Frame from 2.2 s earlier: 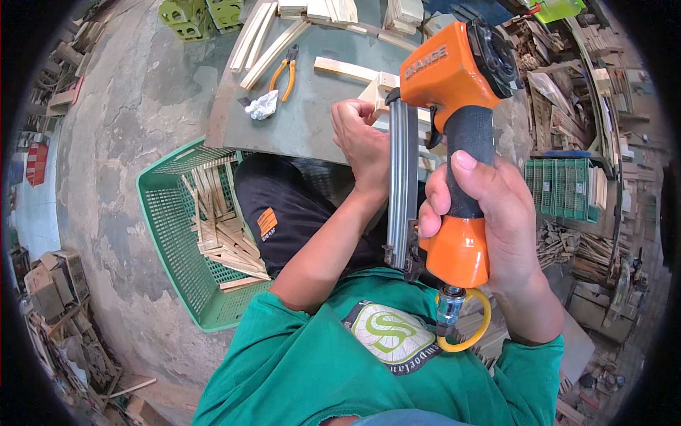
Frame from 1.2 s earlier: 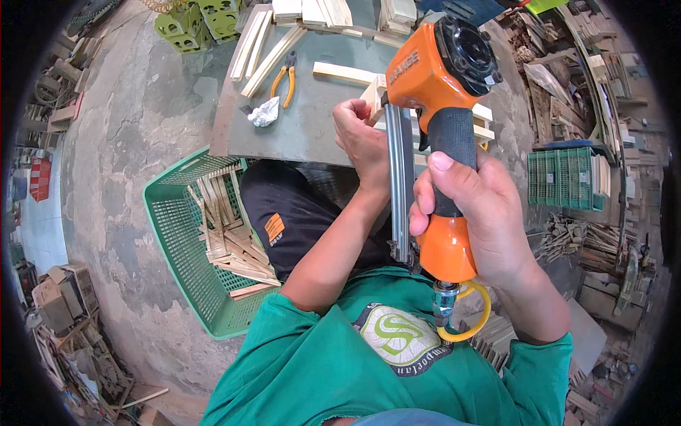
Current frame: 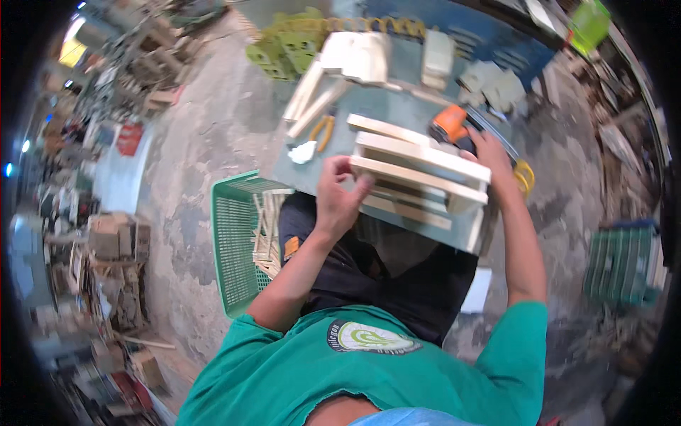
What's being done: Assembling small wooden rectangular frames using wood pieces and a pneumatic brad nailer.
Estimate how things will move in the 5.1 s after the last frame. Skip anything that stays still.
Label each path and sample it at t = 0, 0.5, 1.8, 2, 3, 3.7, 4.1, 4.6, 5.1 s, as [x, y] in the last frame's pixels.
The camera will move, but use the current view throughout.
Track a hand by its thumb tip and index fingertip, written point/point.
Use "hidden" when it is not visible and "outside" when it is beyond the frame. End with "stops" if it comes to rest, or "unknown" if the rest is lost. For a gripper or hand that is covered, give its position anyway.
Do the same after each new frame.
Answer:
assembled wooden tray frame: [419, 176] [422, 163] [484, 255] [510, 284] [529, 325] [534, 333] [470, 417] outside outside
left hand: [375, 175]/[356, 162] [368, 174]/[360, 145] [424, 306]/[427, 217] [453, 349]/[477, 269] [481, 354]/[512, 351] [500, 322]/[520, 294] [459, 311]/[458, 302] [458, 299]/[457, 292] [457, 299]/[457, 293]
right hand: [469, 154]/[472, 128] [465, 215]/[473, 180] [462, 314]/[472, 273] [491, 323]/[503, 286] [501, 349]/[520, 314] [501, 369]/[504, 358] [438, 424]/[444, 420] outside outside

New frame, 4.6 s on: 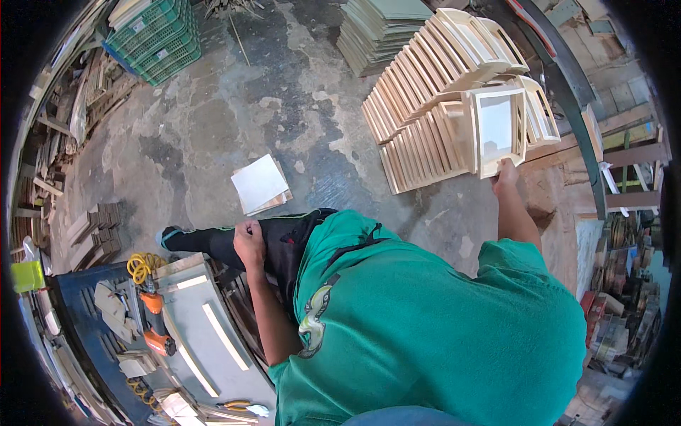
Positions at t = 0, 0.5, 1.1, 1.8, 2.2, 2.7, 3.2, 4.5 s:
orange pneumatic brad nailer: [155, 322] [155, 322] [155, 322] [155, 322] [155, 322] [155, 322] [155, 322] [155, 346]
assembled wooden tray frame: [496, 128] [479, 128] [479, 128] [480, 129] [480, 129] hidden hidden hidden
left hand: [255, 222]/[251, 225] [255, 224]/[252, 226] [254, 225]/[251, 227] [253, 226]/[250, 227] [249, 228]/[247, 231] [269, 268]/[265, 268] [327, 382]/[329, 381] [311, 392]/[317, 402]
right hand: [503, 158]/[499, 158] [495, 152]/[491, 155] [496, 152]/[491, 154] [506, 156]/[490, 161] [482, 192]/[467, 194] [376, 176]/[375, 171] [194, 184]/[203, 186] [166, 355]/[154, 353]

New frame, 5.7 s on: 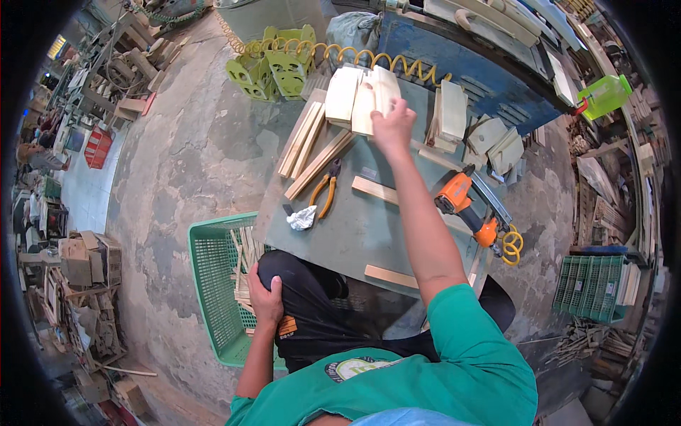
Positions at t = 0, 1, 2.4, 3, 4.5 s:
curved wooden panel with a knot: [381, 96] [406, 79] [451, 111] [398, 211] [389, 215]
pale grooved wooden panel: hidden hidden [457, 117] [469, 199] [417, 211]
left hand: [276, 278]/[256, 264] [274, 279]/[254, 266] [275, 272]/[257, 256] [371, 174]/[421, 180] [386, 186]/[394, 187]
right hand: [374, 112]/[397, 101] [402, 99]/[419, 93] [447, 121]/[459, 118] [479, 223]/[473, 205] [429, 221]/[425, 208]

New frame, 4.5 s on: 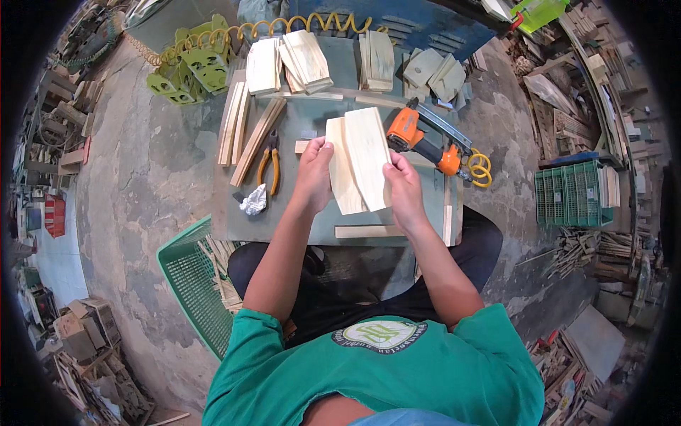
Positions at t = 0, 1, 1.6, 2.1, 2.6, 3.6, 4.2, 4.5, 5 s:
pale grooved wooden panel: [369, 158] [311, 156] [310, 154] [321, 152] [319, 154] [309, 154] [312, 154] stops
bunch of curved wooden panels: [434, 73] [434, 73] [429, 73] [431, 72] [474, 57] [425, 73] [426, 71] stops
left hand: [329, 141]/[338, 140] [283, 135]/[319, 129] [282, 132]/[310, 125] [296, 131]/[322, 124] [290, 133]/[319, 126] [283, 134]/[312, 127] [290, 133]/[317, 126] [297, 130]/[325, 122] [291, 134]/[323, 131]
right hand: [385, 164]/[378, 152] [404, 87]/[410, 88] [457, 69]/[450, 76] [435, 66]/[446, 70] [496, 60]/[456, 44] [433, 54]/[435, 62] [434, 52]/[440, 59] [424, 57]/[451, 56] [416, 73]/[432, 47]

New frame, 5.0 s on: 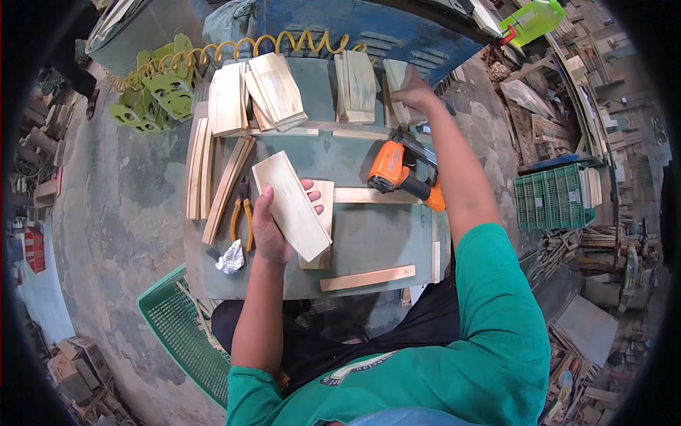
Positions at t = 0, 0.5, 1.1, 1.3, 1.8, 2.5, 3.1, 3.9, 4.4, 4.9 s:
pale grooved wooden panel: [292, 206] [291, 205] [270, 201] [255, 199] [270, 202] [268, 198] [253, 197] [279, 204] stops
bunch of curved wooden panels: [400, 92] [399, 91] [429, 97] [357, 179] [380, 251] stops
light curved wooden panel: hidden hidden [396, 103] [396, 103] [396, 103] [407, 82] [358, 166] [313, 233] stops
stack of curved wooden panels: [356, 86] [356, 86] [356, 86] [356, 86] [356, 86] [356, 86] [356, 86] [352, 82] [393, 89] [379, 81]
left hand: [263, 187]/[298, 177] [263, 186]/[294, 172] [235, 186]/[267, 167] [217, 187]/[249, 165] [219, 186]/[270, 160] [223, 182]/[266, 158] [214, 181]/[253, 160] [261, 176]/[292, 176] stops
right hand: [395, 95]/[412, 65] [387, 84]/[392, 89] [423, 89]/[433, 79] [371, 209]/[393, 154] [386, 245]/[390, 222] [407, 83]/[403, 83] [366, 174]/[360, 162] [345, 90]/[370, 79] [388, 96]/[403, 93] [385, 86]/[373, 87]

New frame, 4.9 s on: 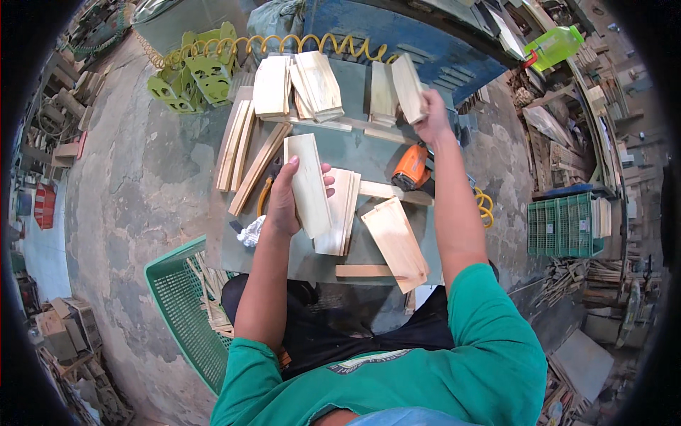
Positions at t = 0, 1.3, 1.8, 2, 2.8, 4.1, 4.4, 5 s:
pale grooved wooden panel: [308, 185] [302, 182] [301, 182] [300, 183] [302, 183] [301, 181] [303, 179] [322, 215]
stack of curved wooden panels: [409, 88] [404, 101] [418, 98] stops
pale curved wooden panel: hidden hidden hidden hidden [380, 93] [399, 81] [370, 114] [335, 187]
left hand: [290, 156]/[321, 162] [266, 155]/[309, 151] [270, 153]/[311, 149] [271, 155]/[310, 150] [278, 155]/[313, 152] [266, 155]/[311, 147] [267, 154]/[310, 143] [307, 176]/[352, 172]
right hand: [414, 95]/[402, 95] [388, 89]/[405, 88] [416, 102]/[430, 102] [390, 97]/[411, 92] [378, 100]/[397, 97] [421, 95]/[389, 86] [407, 139]/[393, 121] [335, 155]/[339, 136]

